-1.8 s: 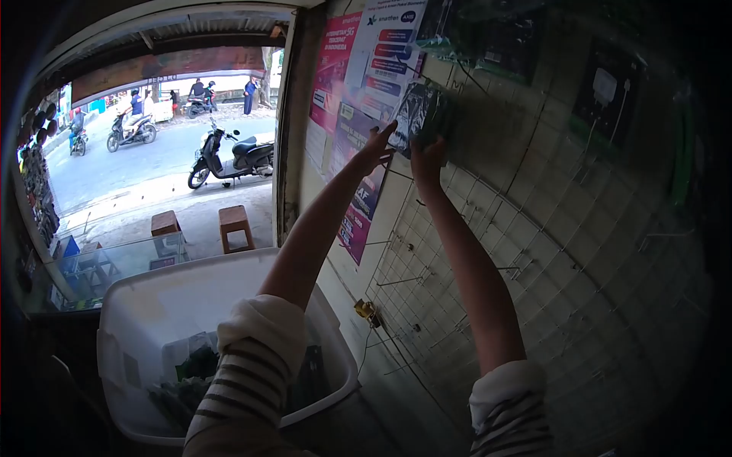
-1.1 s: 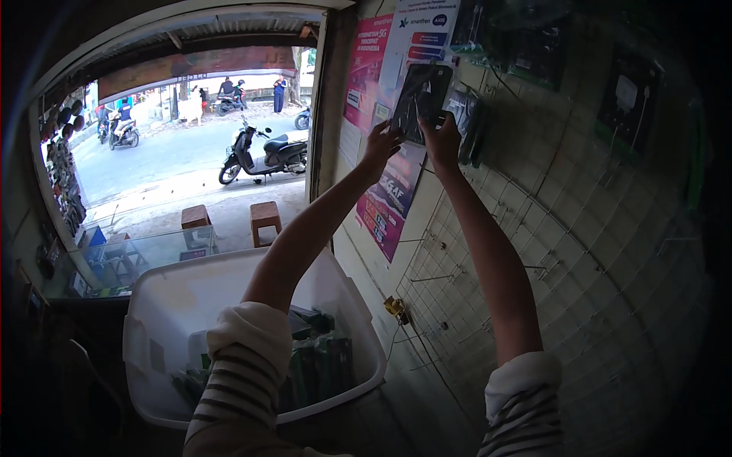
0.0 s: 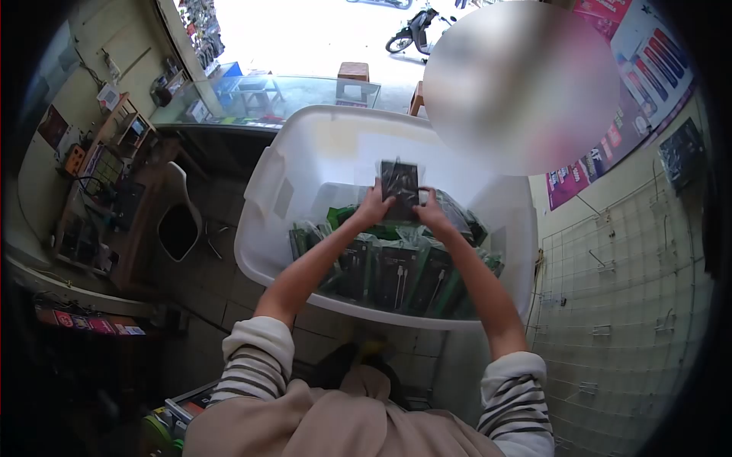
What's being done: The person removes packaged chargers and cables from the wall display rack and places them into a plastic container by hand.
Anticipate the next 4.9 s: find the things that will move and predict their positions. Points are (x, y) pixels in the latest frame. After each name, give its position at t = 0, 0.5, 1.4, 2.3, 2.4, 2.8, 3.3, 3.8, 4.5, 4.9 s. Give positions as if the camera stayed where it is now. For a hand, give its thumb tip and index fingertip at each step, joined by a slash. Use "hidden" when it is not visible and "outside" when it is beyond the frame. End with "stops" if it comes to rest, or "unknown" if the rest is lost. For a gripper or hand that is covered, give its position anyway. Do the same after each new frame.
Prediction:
black cable pack in plastic wrap: (399, 190) (394, 223) hidden hidden hidden hidden hidden hidden hidden hidden
black cable pack in plastic wrap: (682, 157) (682, 157) (682, 157) (684, 147) (686, 147) (683, 133) (678, 110) (639, 81) (391, 216) (418, 211)
left hand: (393, 197)/(376, 173) (390, 221)/(387, 207) (665, 163)/(662, 138) (668, 155)/(663, 140) (667, 146)/(662, 140) (660, 136)/(657, 132) (653, 118)/(638, 94) (627, 72)/(587, 27) (386, 226)/(374, 210) (416, 210)/(406, 191)
right hand: (412, 204)/(421, 186) (405, 223)/(397, 212) (688, 202)/(691, 197) (669, 155)/(681, 168) (670, 152)/(683, 167) (674, 145)/(683, 156) (674, 121)/(681, 131) (643, 118)/(644, 110) (405, 226)/(410, 217) (429, 212)/(424, 205)

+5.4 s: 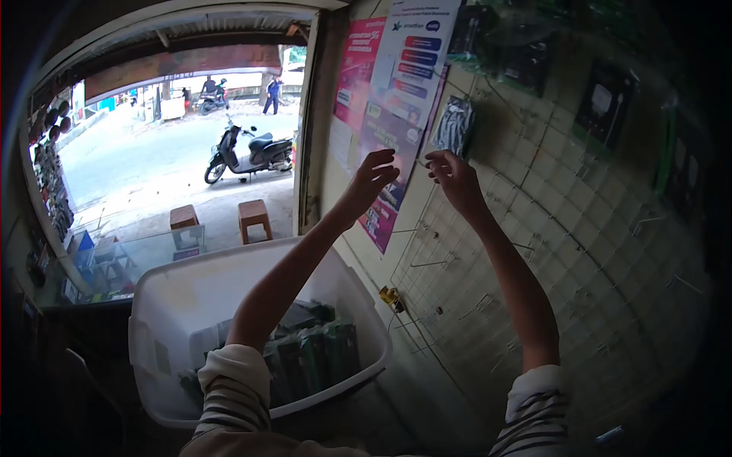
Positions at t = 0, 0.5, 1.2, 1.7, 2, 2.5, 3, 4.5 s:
black cable pack in plastic wrap: (454, 126) (454, 126) (449, 123) (421, 102) (405, 93) (264, 208) (244, 332) hidden
left hand: (397, 172)/(393, 152) (448, 135)/(435, 143) (442, 144)/(431, 144) (413, 129)/(394, 121) (393, 122)/(378, 111) (261, 219)/(229, 194) (249, 344)/(231, 335) (456, 143)/(445, 147)
right hand: (434, 165)/(430, 159) (451, 150)/(467, 144) (447, 140)/(459, 138) (422, 120)/(435, 118) (408, 111)/(420, 112) (286, 224)/(290, 219) (258, 335)/(258, 321) (455, 153)/(483, 144)

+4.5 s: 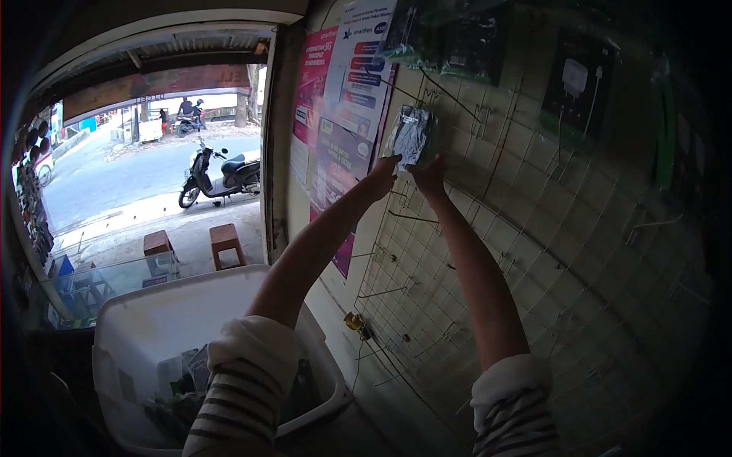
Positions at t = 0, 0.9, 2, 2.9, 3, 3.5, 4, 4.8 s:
black cable pack in plastic wrap: (413, 137) (379, 127) (334, 98) (150, 325) (153, 331) (207, 387) hidden hidden
left hand: (401, 153)/(392, 160) (373, 153)/(375, 153) (307, 126)/(294, 124) (141, 331)/(133, 310) (146, 334)/(138, 318) (210, 386)/(200, 380) (228, 408)/(224, 392) unknown
right hand: (402, 166)/(437, 152) (384, 151)/(394, 148) (337, 126)/(345, 129) (176, 341)/(189, 333) (173, 342)/(187, 341) (215, 385)/(216, 377) (250, 427)/(241, 414) unknown

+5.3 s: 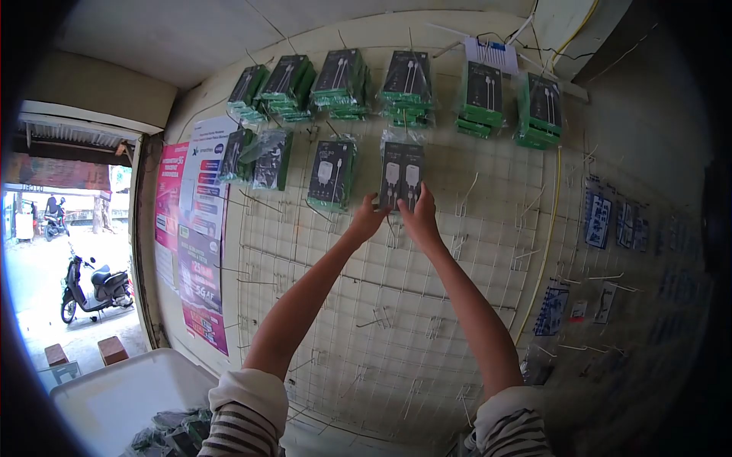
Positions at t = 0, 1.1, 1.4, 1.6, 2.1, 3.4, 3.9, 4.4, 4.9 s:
pair of narrow charger boxes: (401, 176) (401, 143) (398, 133) (377, 160) (245, 332) hidden hidden hidden hidden
pair of narrow charger boxes: hidden (399, 186) (399, 186) (399, 186) (399, 186) (399, 186) (399, 186) (401, 173) (404, 140)
left hand: (388, 206)/(373, 195) (379, 161)/(385, 168) (374, 160)/(381, 165) (359, 184)/(357, 178) (249, 347)/(229, 332) (251, 354)/(241, 318) (378, 205)/(368, 191) (390, 188)/(384, 182) (388, 159)/(383, 151)
right hand: (399, 201)/(422, 180) (416, 149)/(413, 151) (415, 144)/(416, 140) (397, 178)/(401, 168) (267, 353)/(273, 327) (276, 344)/(270, 331) (415, 206)/(433, 193) (414, 183)/(415, 190) (417, 153)/(420, 161)

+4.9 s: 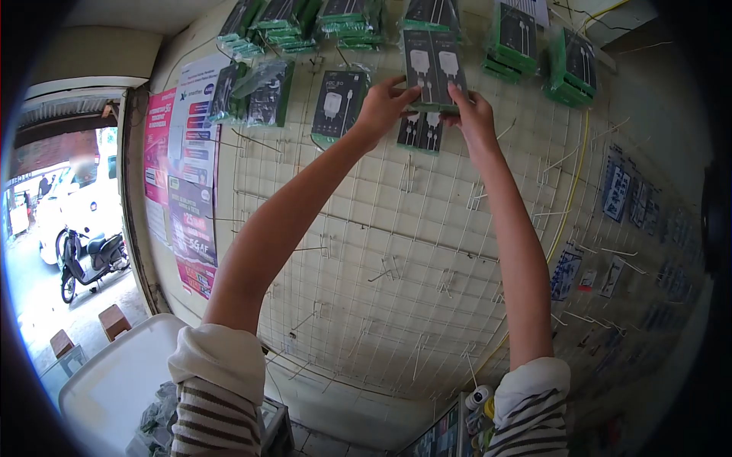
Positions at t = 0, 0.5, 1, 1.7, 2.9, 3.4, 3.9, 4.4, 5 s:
pair of narrow charger boxes: (435, 71) (379, 79) (191, 282) (187, 443) hidden hidden hidden hidden hidden
pair of narrow charger boxes: (421, 126) (421, 126) (421, 126) (421, 126) (421, 126) (422, 117) (425, 98) (429, 65) (368, 81)
left hand: (418, 89)/(408, 81) (356, 100)/(335, 77) (184, 312)/(157, 280) outside/(172, 451) (375, 164)/(375, 149) (404, 128)/(397, 129) (407, 109)/(409, 112) (406, 79)/(411, 85) (346, 114)/(349, 106)
right hand: (452, 86)/(451, 96) (405, 111)/(406, 112) (211, 305)/(215, 286) (199, 445)/(176, 427) (428, 166)/(428, 156) (433, 124)/(433, 129) (437, 104)/(435, 112) (444, 72)/(442, 81) (389, 107)/(395, 102)

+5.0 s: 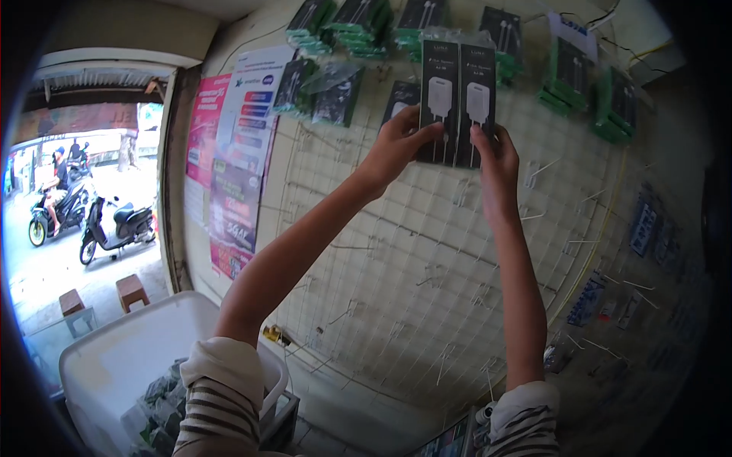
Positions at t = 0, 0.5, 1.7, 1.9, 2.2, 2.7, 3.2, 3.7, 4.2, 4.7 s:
pair of narrow charger boxes: (456, 103) (220, 314) hidden hidden hidden hidden hidden hidden hidden hidden
wide black and green charger pack: (400, 103) (400, 103) (400, 103) (400, 103) (400, 103) (407, 117) (406, 106) (408, 100) (409, 98) (398, 88)
left hand: (437, 129)/(435, 122) (224, 325)/(208, 309) (215, 374)/(189, 342) (277, 307)/(258, 265) (373, 183)/(356, 145) (377, 123)/(371, 137) (372, 121)/(374, 121) (379, 108)/(379, 110) (392, 108)/(393, 111) (374, 107)/(374, 102)
right hand: (476, 130)/(476, 125) (241, 329)/(243, 313) (242, 367)/(249, 363) (298, 290)/(301, 288) (399, 172)/(401, 168) (409, 144)/(429, 138) (410, 124)/(422, 124) (418, 110)/(426, 109) (419, 105)/(424, 106) (403, 101)/(414, 97)

